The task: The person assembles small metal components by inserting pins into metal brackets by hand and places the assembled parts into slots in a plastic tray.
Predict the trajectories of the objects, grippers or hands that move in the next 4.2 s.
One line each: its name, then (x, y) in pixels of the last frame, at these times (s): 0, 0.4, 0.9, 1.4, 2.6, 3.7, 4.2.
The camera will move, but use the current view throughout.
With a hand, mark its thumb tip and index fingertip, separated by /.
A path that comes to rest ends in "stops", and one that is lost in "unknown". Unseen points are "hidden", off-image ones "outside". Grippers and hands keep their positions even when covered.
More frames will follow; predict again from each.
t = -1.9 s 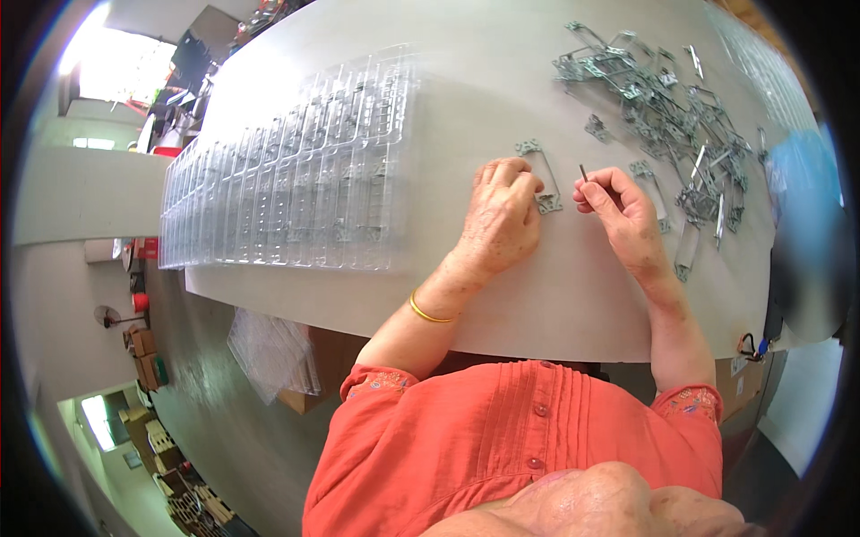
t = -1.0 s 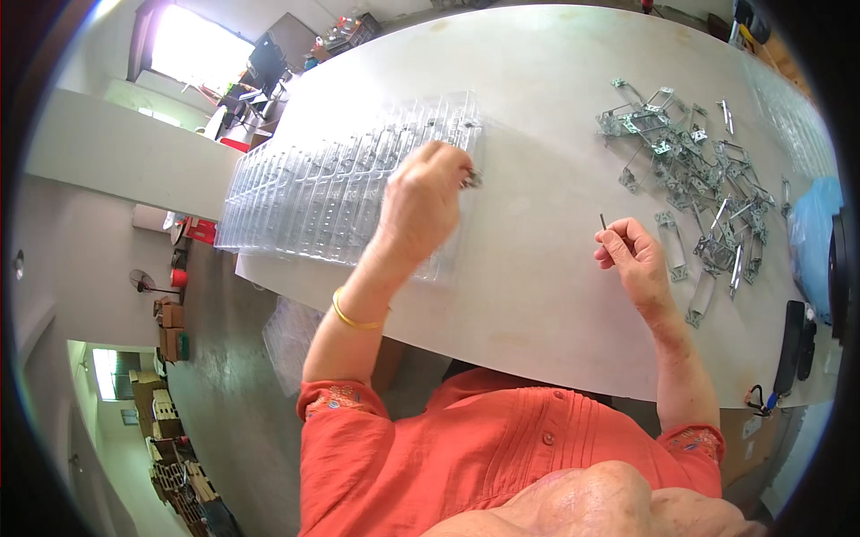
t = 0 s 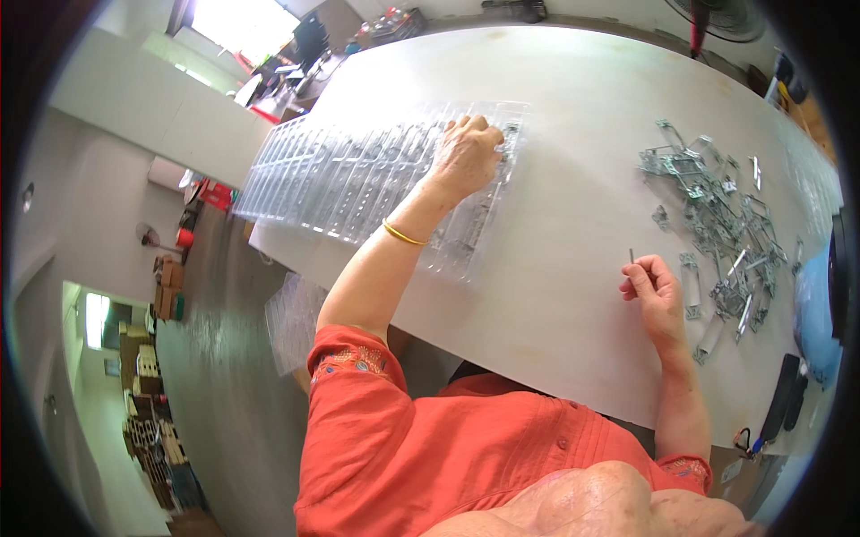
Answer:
small dark metal pin: (632, 255) (654, 249) (673, 246) (682, 240) (636, 257) (634, 264) (628, 262)
clear plastic slotted tray: (292, 322) (292, 322) (309, 318) (319, 315) (359, 146) (405, 173) (423, 174)
left hand: (494, 153)/(498, 144) (277, 235)/(278, 228) (326, 338)/(322, 337) (334, 332)/(332, 332) (371, 227)/(364, 232) (428, 210)/(418, 219) (430, 214)/(426, 209)
right hand: (629, 267)/(626, 275) (651, 261)/(647, 262) (673, 258)/(668, 257) (679, 252)/(676, 254) (638, 267)/(635, 272) (634, 273)/(634, 280) (629, 277)/(629, 278)

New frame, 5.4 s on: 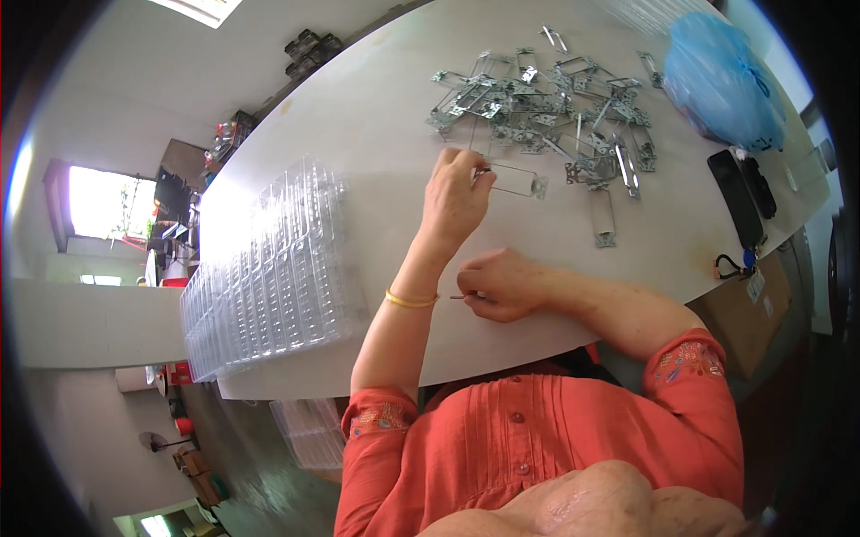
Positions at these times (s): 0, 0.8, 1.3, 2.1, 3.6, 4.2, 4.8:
metal bracket: (511, 180) (457, 227) (463, 240) (453, 244) (471, 240) (437, 247) (440, 233)
small dark metal pin: (458, 297) (445, 198) (459, 211) (463, 199) (459, 214) (449, 216) (452, 216)
left hand: (488, 172)/(480, 164) (446, 237)/(460, 241) (438, 230)/(459, 236) (424, 226)/(467, 241) (476, 252)/(464, 242) (415, 230)/(449, 238) (428, 230)/(449, 236)
right hand: (472, 299)/(475, 293) (459, 202)/(458, 202) (471, 214)/(469, 213) (471, 212)/(474, 211) (465, 217)/(467, 217) stops

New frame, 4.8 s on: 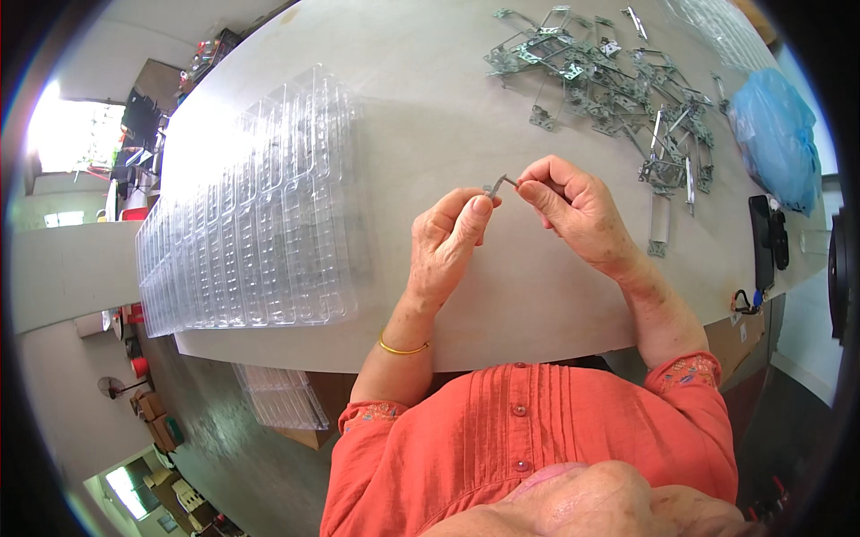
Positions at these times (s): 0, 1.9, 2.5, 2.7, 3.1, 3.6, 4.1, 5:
metal bracket: (489, 199) (479, 204) (481, 219) (482, 208) (459, 206) (479, 217) (481, 209) (516, 220)
small dark metal pin: (511, 181) (488, 196) (501, 186) (504, 168) (491, 184) (511, 173) (505, 188) (514, 180)
left hand: (483, 194)/(495, 203) (479, 205)/(482, 212) (468, 200)/(479, 183) (471, 238)/(474, 167) (471, 225)/(455, 172) (458, 190)/(502, 199) (472, 191)/(499, 200) (522, 228)/(511, 220)
right hand: (523, 187)/(524, 192) (510, 203)/(508, 211) (514, 199)/(510, 200) (518, 181)/(510, 187) (505, 192)/(497, 200) (524, 186)/(521, 189) (522, 199)/(520, 203) (527, 184)/(516, 184)

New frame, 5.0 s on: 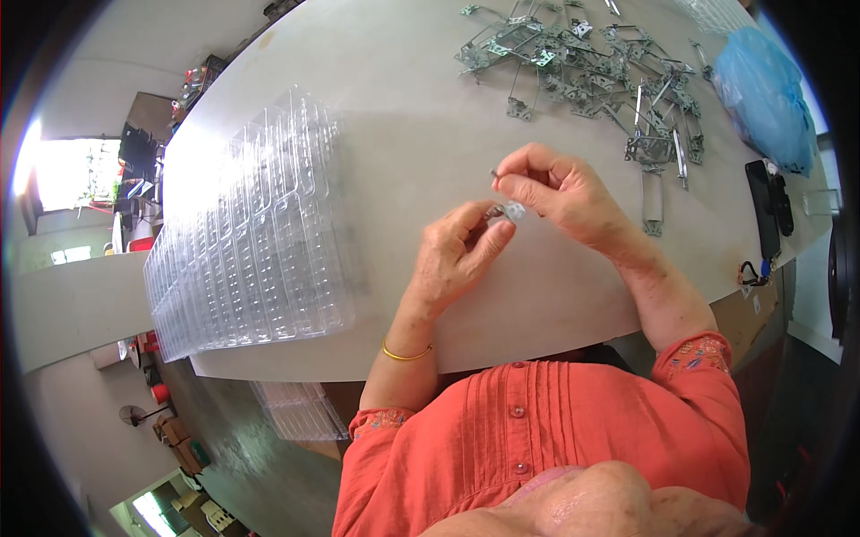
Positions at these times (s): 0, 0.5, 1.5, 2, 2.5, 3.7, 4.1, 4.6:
metal bracket: (504, 215) (460, 214) (498, 221) (462, 215) (465, 215) (464, 206) (473, 222) (481, 205)
small dark metal pin: (494, 175) (483, 180) (502, 176) (486, 189) (486, 193) (501, 159) (482, 193) (490, 195)
left hand: (510, 222)/(500, 215) (444, 192)/(482, 200) (502, 225)/(509, 233) (442, 186)/(482, 204) (459, 193)/(485, 205) (450, 206)/(460, 168) (467, 210)/(490, 191) (484, 211)/(487, 196)
right hand: (507, 177)/(498, 179) (497, 185)/(495, 193) (508, 183)/(515, 199) (502, 193)/(503, 204) (501, 197)/(501, 207) (510, 169)/(512, 177) (503, 200)/(501, 203) (502, 203)/(497, 189)

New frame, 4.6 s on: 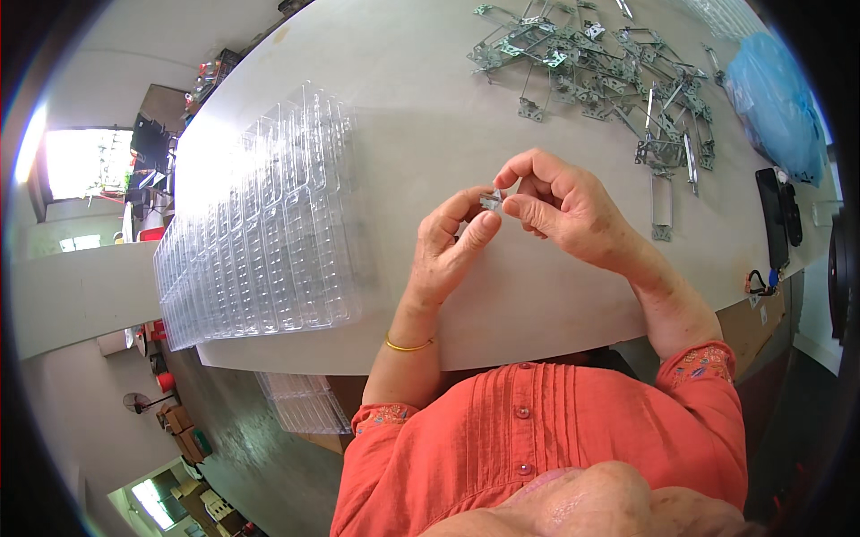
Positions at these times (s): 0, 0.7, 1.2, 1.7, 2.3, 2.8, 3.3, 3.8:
metal bracket: (490, 204) (513, 225) (470, 223) (489, 209) (522, 239) (476, 216) (479, 195) (498, 200)
small dark metal pin: (500, 195) (501, 190) (495, 183) (495, 191) (517, 158) (493, 200) (508, 188) (516, 154)
left hand: (493, 211)/(497, 195) (517, 243)/(509, 227) (464, 200)/(497, 204) (490, 211)/(501, 204) (531, 259)/(529, 243) (471, 199)/(496, 202) (501, 204)/(478, 185) (503, 206)/(481, 181)
right hand: (511, 203)/(507, 189) (511, 201)/(514, 202) (512, 188)/(514, 194) (515, 192)/(509, 197) (523, 176)/(530, 188) (508, 206)/(516, 217) (518, 193)/(521, 205) (525, 167)/(523, 178)

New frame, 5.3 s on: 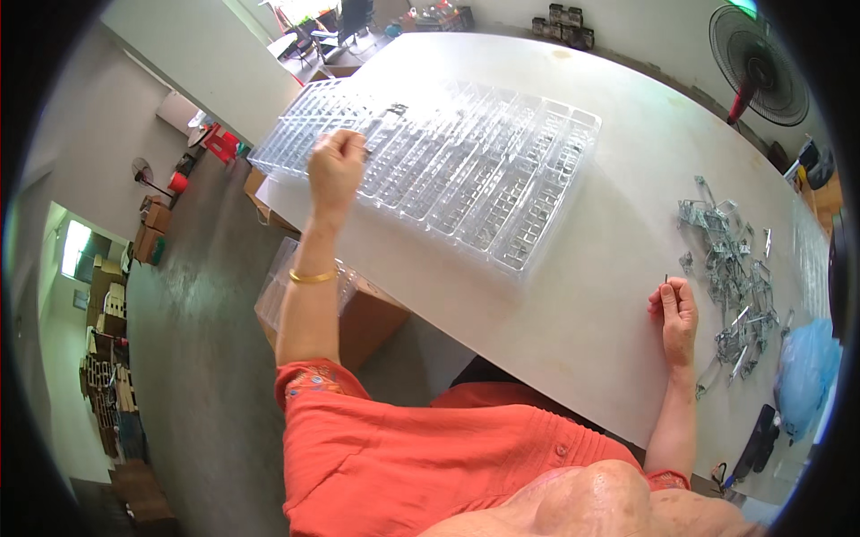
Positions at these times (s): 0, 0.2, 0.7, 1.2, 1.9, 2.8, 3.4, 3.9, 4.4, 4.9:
metal bracket: (380, 126) (356, 139) (354, 138) hidden hidden hidden hidden hidden hidden hidden
small dark metal pin: (666, 279) (668, 280) (666, 283) (666, 283) (664, 281) (652, 287) (610, 335) hidden hidden hidden
left hand: (361, 135)/(358, 141) (341, 140)/(338, 142) (344, 145)/(342, 148) (369, 142)/(362, 140) (540, 284)/(528, 255) (565, 303)/(564, 283) (599, 326)/(607, 321) (523, 354)/(544, 347) (483, 416)/(444, 356) (542, 328)/(443, 248)
right hand: (666, 282)/(661, 288) (668, 284)/(662, 289) (666, 288)/(662, 292) (666, 287)/(662, 291) (663, 286)/(659, 289) (652, 294)/(647, 294) (612, 340)/(607, 337) (663, 382)/(655, 380) (633, 501)/(623, 498) (680, 450)/(640, 459)

